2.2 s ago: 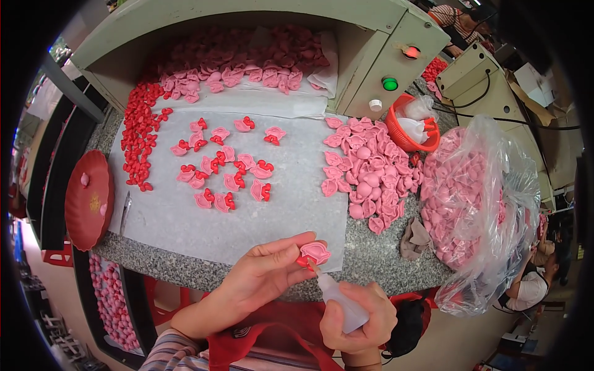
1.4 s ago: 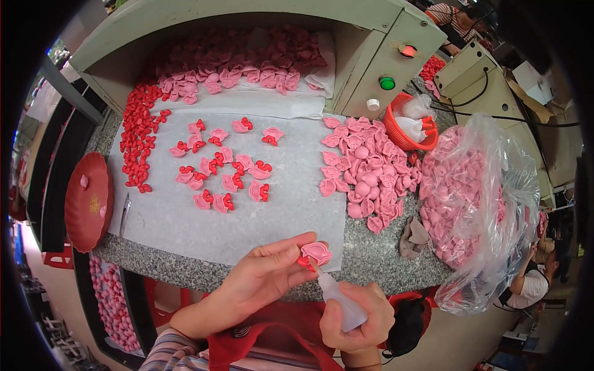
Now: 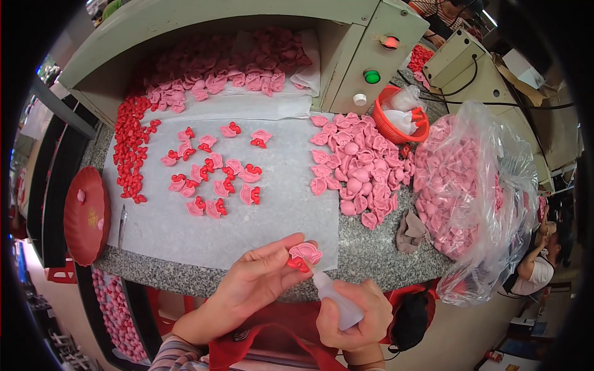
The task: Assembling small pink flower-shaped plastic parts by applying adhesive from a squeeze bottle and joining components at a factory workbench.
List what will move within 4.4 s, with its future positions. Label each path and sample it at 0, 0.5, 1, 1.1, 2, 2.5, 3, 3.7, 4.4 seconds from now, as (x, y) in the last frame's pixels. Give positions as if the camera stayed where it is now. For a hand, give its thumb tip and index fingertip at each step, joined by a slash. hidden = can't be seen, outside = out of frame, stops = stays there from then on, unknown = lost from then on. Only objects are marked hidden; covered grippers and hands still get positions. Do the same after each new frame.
pink toy half with red feet: (303, 256) (302, 255) (300, 256) (300, 256) (298, 251) (296, 249) stops
translucent glue squeeze bottle: (338, 301) (338, 301) (339, 301) (342, 302) (352, 298) (353, 298) (349, 299) (339, 303) (347, 302)
right hand: (325, 296)/(340, 282) (325, 296)/(341, 282) (326, 296)/(343, 282) (327, 295)/(345, 281) (339, 292)/(356, 279) (344, 294)/(357, 279) (341, 298)/(352, 281) (327, 297)/(341, 283) (336, 305)/(352, 285)

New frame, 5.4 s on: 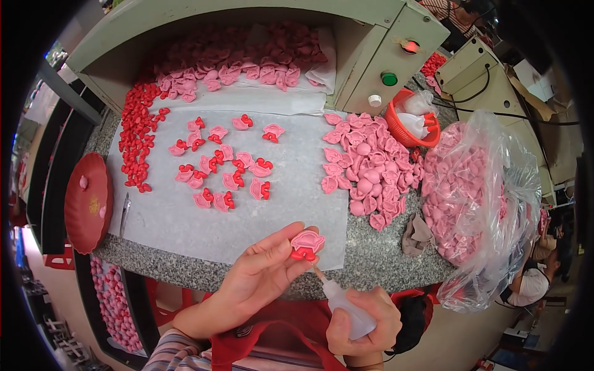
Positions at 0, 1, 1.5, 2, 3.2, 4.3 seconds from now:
pink toy half with red feet: hidden hidden (306, 243) (234, 193) (277, 202) hidden
translucent glue squeeze bottle: (349, 311) (346, 310) (350, 311) (332, 249) (343, 276) (343, 274)
right hand: (339, 311)/(352, 293) (335, 309)/(349, 291) (341, 311)/(355, 293) (325, 257)/(335, 222) (330, 269)/(343, 246) (330, 269)/(343, 247)

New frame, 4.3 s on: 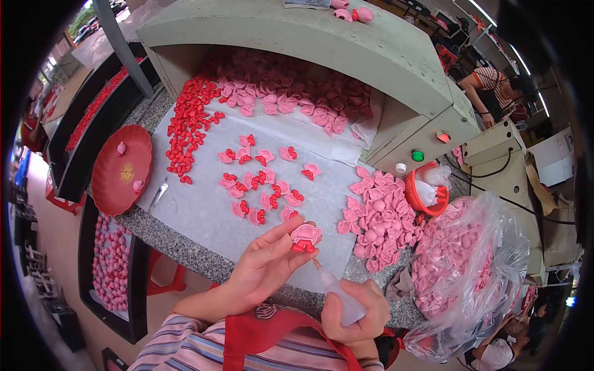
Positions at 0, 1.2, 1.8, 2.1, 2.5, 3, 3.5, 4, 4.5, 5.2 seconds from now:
pink toy half with red feet: hidden hidden (306, 245) (293, 238) (322, 253) (321, 253) (319, 252) (307, 247) (302, 243) (306, 246)
translucent glue squeeze bottle: (342, 299) (337, 300) (336, 301) (361, 268) (409, 263) (402, 270) (409, 268) stops
plain pink plastic shell half: (373, 266) (373, 266) (373, 266) (373, 266) (373, 266) (373, 266) (373, 266) (357, 260) (336, 271) (342, 266)
right hand: (332, 293)/(346, 282) (328, 293)/(340, 281) (327, 295)/(340, 283) (355, 276)/(368, 259) (404, 262)/(410, 260) (396, 270)/(403, 273) (375, 273)/(385, 271) (352, 267)/(364, 260) (341, 283)/(342, 272) (347, 272)/(355, 263)

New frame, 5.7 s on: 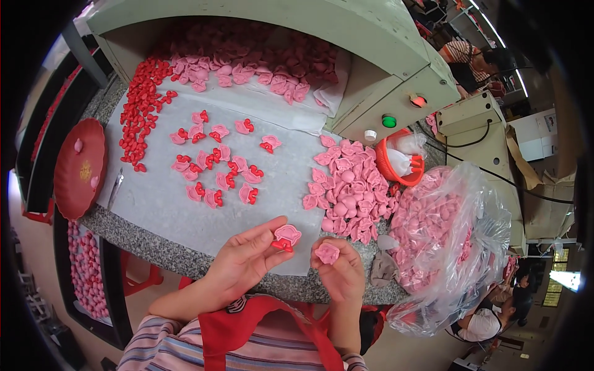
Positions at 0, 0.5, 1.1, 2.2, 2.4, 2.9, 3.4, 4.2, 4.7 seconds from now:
pink toy half with red feet: (286, 237) (292, 247) (294, 251) (301, 258) (299, 261) (299, 268) (296, 268) (299, 269) (304, 268)
plain pink plastic shell half: (327, 252) (300, 252) (300, 257) (304, 264) (302, 266) (302, 273) (299, 274) (303, 275) (308, 273)
left hand: (265, 230)/(281, 218) (274, 242)/(291, 229) (279, 249)/(293, 236) (287, 267)/(302, 247) (294, 278)/(303, 248) (293, 284)/(302, 260) (290, 288)/(297, 263) (291, 286)/(298, 264) (297, 285)/(303, 272)
right hand: (335, 260)/(326, 242) (292, 264)/(313, 245) (291, 268)/(312, 251) (295, 273)/(314, 259) (296, 274)/(312, 262) (297, 275)/(312, 269) (293, 278)/(307, 274) (294, 278)/(310, 274) (297, 275)/(316, 275)

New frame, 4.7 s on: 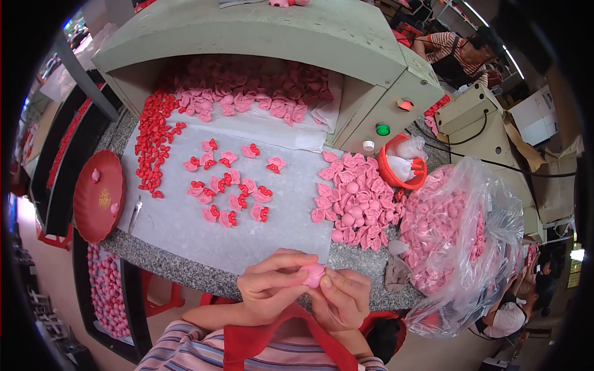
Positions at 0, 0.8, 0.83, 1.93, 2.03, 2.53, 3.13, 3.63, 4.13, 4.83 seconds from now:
pink toy half with red feet: (311, 274) (301, 265) (299, 264) (314, 251) (314, 256) (315, 258) (295, 258) (294, 257) (302, 273) (301, 269)
plain pink plastic shell half: (314, 277) (302, 269) (299, 268) (321, 252) (322, 257) (322, 260) (291, 257) (292, 259) (298, 272) (298, 269)
left hand: (307, 291)/(309, 277) (295, 283)/(292, 271) (293, 280)/(290, 268) (308, 263)/(298, 225) (312, 266)/(293, 218) (316, 263)/(307, 228) (289, 272)/(295, 241) (300, 272)/(301, 247) (301, 284)/(305, 255) (299, 272)/(306, 250)
right hand: (307, 282)/(321, 279) (299, 284)/(315, 274) (298, 286)/(316, 271) (322, 262)/(326, 244) (325, 262)/(325, 246) (325, 263)/(326, 249) (300, 270)/(306, 254) (302, 266)/(306, 259) (302, 283)/(310, 264) (301, 274)/(309, 263)

